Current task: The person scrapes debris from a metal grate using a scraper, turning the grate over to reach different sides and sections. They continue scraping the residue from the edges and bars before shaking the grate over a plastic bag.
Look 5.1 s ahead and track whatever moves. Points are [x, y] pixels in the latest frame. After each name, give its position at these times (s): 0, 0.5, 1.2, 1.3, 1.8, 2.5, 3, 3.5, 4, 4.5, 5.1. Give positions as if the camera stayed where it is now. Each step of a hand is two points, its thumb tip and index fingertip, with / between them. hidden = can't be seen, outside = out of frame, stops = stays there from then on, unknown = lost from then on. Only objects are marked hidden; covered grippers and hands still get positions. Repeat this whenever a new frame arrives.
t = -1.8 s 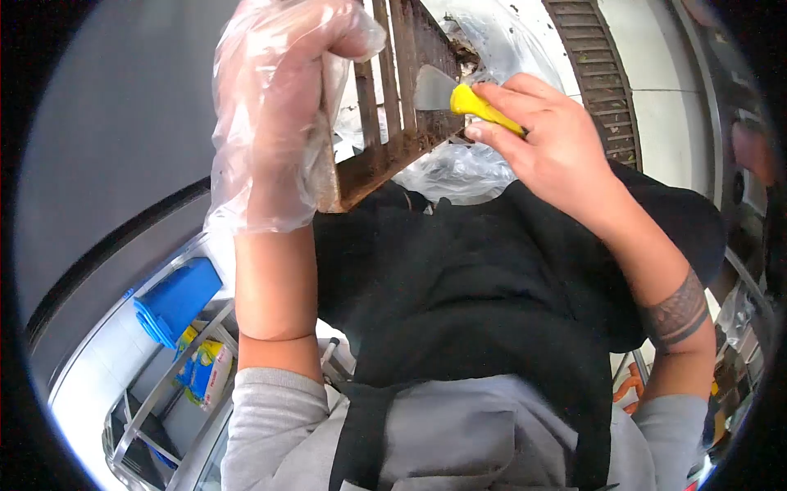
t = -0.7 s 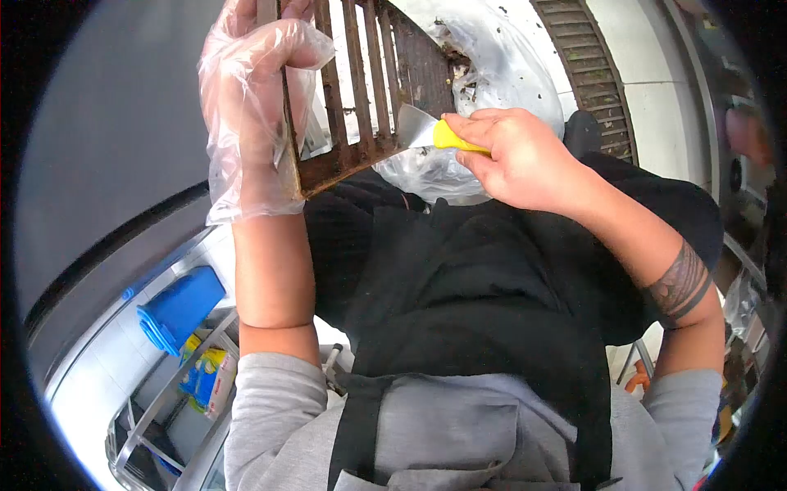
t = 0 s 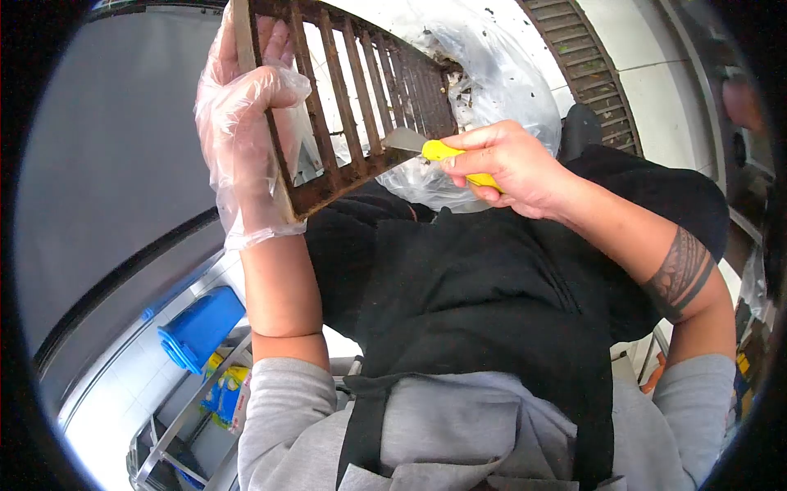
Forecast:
rusty metal grate: [350, 98] [350, 101] [360, 102] [366, 100] [368, 98] [361, 101] [366, 99] [364, 96] [370, 97] [367, 99] [366, 91]
yellow-handled scraper: [438, 151] [441, 123] [459, 129] [441, 122] [430, 156] [431, 154] [426, 140] [430, 146] [411, 146] [413, 153] [415, 152]
left hand: [282, 77]/outside [298, 70]/outside [309, 64]/outside [309, 71]/outside [325, 49]/outside [291, 65]/outside [292, 65]/outside [302, 61]/outside [309, 79]/outside [305, 75]/outside [316, 62]/outside
right hand: [447, 168]/[433, 162] [465, 143]/[448, 115] [495, 147]/[472, 128] [475, 143]/[455, 121] [465, 177]/[448, 145] [454, 173]/[443, 159] [445, 149]/[426, 128] [441, 160]/[428, 140] [450, 166]/[428, 131] [461, 184]/[437, 142] [431, 166]/[413, 140]

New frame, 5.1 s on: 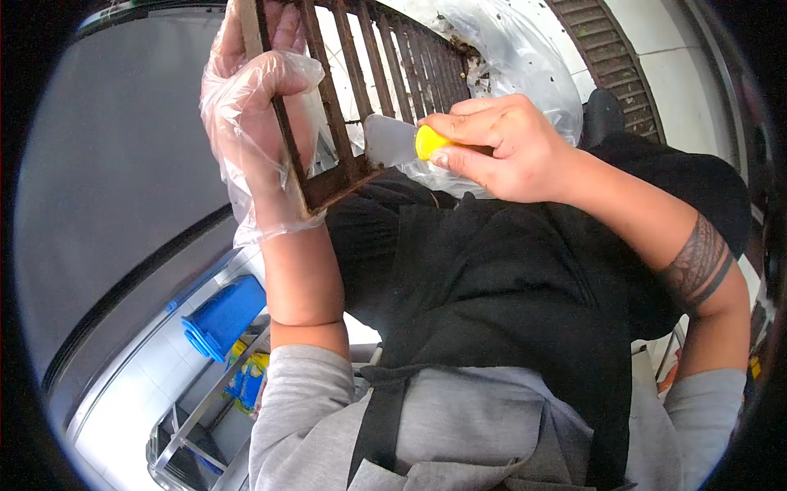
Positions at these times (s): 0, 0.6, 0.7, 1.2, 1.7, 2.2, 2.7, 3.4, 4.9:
rusty metal grate: [365, 83] [369, 75] [366, 76] [377, 71] [374, 69] [357, 92] [376, 88] [369, 77] [378, 53]
yellow-handled scraper: [427, 142] [427, 133] [426, 133] [423, 131] [414, 136] [435, 88] [425, 87] [434, 127] [421, 154]
left hand: [306, 58]/outside [306, 51]/outside [307, 51]/outside [317, 45]/outside [313, 44]/outside [317, 56]/outside [336, 43]/outside [326, 38]/outside outside
right hand: [443, 156]/[424, 130] [438, 149]/[422, 123] [436, 151]/[422, 124] [430, 148]/[422, 119] [415, 148]/[411, 131] [437, 99]/[430, 106] [455, 119]/[467, 111] [454, 139]/[445, 120] [472, 178]/[429, 133]

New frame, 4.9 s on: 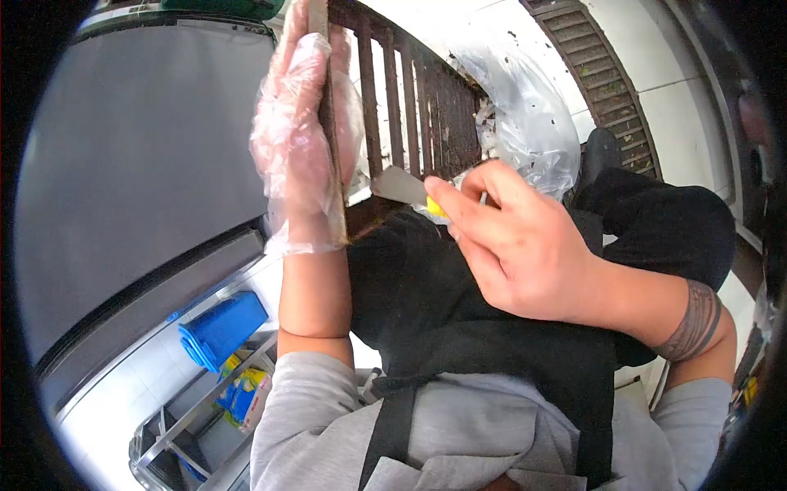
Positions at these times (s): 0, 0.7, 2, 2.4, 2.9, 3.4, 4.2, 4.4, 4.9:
rusty metal grate: [400, 110] [417, 110] [360, 176] [343, 182] [355, 181] [354, 169] [358, 165] stops
yellow-handled scraper: [430, 200] [449, 99] [445, 206] [427, 203] [429, 176] [429, 189] [417, 123] [421, 145] [412, 102]
left hand: [309, 46]/[304, 7] [408, 85]/outside [283, 139]/[266, 70] [277, 154]/[251, 80] [280, 154]/[252, 87] [269, 134]/[255, 91] [284, 146]/[266, 90] [280, 142]/[265, 85] [287, 140]/[271, 78]
right hand: [472, 222]/[438, 184] [470, 125]/[459, 88] [452, 220]/[448, 199] [435, 214]/[430, 197] [436, 189]/[434, 174] [429, 190]/[428, 172] [419, 130]/[420, 116] [423, 141]/[424, 126] [417, 117]/[418, 103]

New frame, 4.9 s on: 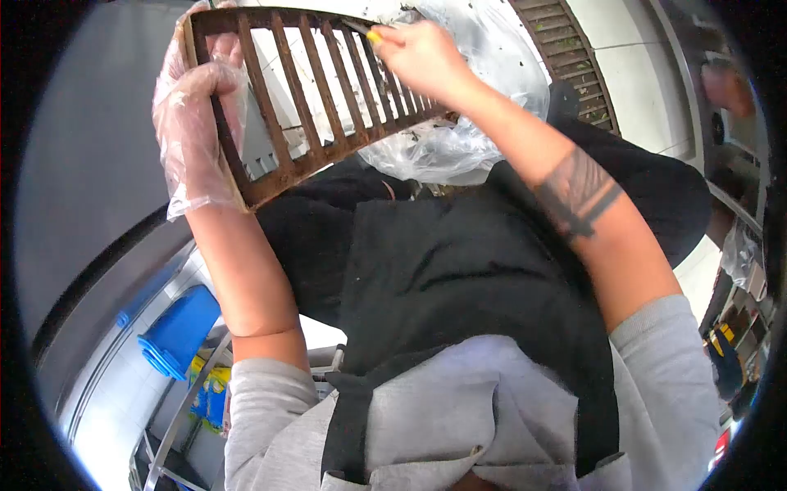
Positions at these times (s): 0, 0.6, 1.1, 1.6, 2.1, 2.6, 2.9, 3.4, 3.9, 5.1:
rusty metal grate: [317, 91] [330, 100] [366, 101] [398, 65] [389, 63] [396, 53] [393, 50] [409, 47] [405, 40] [363, 51]
yellow-handled scraper: [371, 36] [425, 70] [460, 131] [438, 97] [453, 95] [457, 92] [451, 77] [437, 12] [434, 32] [415, 17]
left hand: [230, 64]/[217, 4] [252, 47]/outside outside [338, 3]/outside outside outside outside outside outside outside
right hand: [377, 50]/[377, 39] [432, 66]/[418, 78] [467, 135]/[467, 147] [453, 127]/[457, 133] [462, 109]/[467, 123] [465, 93]/[470, 108] [462, 78]/[468, 93] [448, 30]/[456, 43] [442, 40]/[447, 54] [415, 31]/[419, 28]

